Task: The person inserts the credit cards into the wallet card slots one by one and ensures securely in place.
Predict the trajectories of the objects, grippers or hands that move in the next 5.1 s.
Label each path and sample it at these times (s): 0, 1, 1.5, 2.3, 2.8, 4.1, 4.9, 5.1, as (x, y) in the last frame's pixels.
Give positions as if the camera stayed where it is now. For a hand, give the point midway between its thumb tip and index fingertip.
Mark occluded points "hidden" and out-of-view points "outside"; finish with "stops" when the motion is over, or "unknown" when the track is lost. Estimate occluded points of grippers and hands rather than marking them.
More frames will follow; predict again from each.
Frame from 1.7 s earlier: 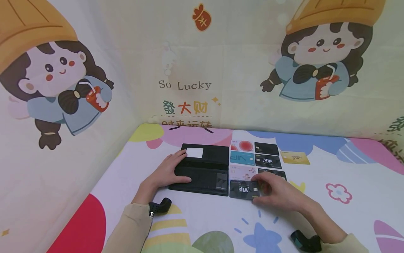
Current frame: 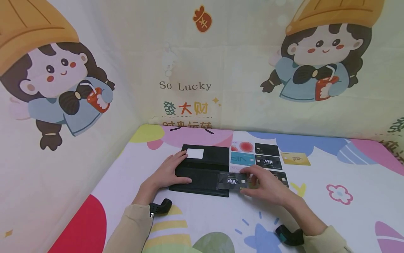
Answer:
black VIP card: (233, 181) (228, 179) (225, 182) (223, 182) (220, 182) (219, 181) stops
right hand: (241, 185) (235, 182) (231, 185) (234, 186) (229, 185) (217, 184) stops

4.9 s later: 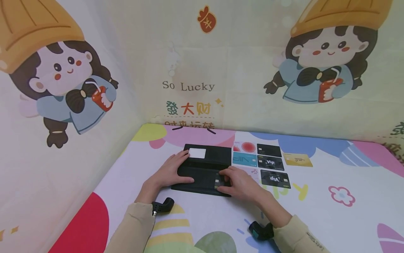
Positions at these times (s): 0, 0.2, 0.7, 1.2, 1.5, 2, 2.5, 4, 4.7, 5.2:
right hand: (218, 184) (218, 183) (219, 183) (227, 179) (233, 176) (244, 172) (252, 171) (254, 179) stops

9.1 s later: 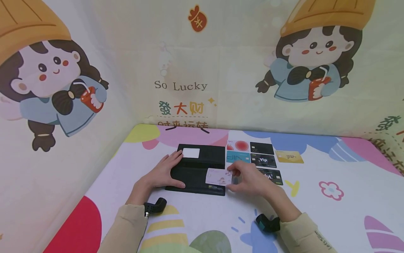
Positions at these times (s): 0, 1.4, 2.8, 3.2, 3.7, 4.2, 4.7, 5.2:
pale pink patterned card: (218, 177) (216, 180) (213, 181) (212, 180) (211, 180) stops
right hand: (227, 182) (222, 184) (220, 184) (217, 184) (214, 184) (212, 184) (210, 184) (209, 184)

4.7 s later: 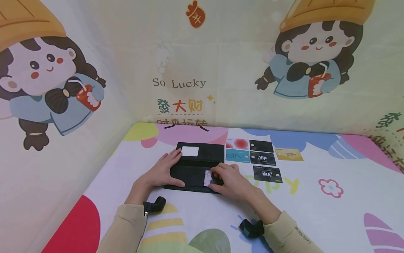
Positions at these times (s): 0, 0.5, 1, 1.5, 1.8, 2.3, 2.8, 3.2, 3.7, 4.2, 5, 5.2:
right hand: (208, 182) (207, 182) (209, 180) (219, 175) (229, 173) (250, 167) (268, 167) (276, 174) (277, 176) stops

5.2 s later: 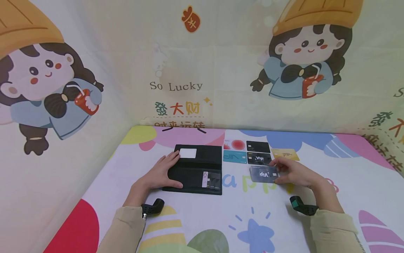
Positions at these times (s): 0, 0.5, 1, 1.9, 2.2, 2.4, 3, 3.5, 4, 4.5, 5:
black VIP card: (264, 174) (264, 175) (261, 171) (254, 165) (251, 163) (249, 161) (241, 161) (235, 163) (227, 164) (217, 169) (213, 173)
right hand: (273, 177) (272, 178) (270, 173) (263, 168) (260, 166) (258, 165) (250, 164) (243, 167) (235, 169) (225, 172) (220, 176)

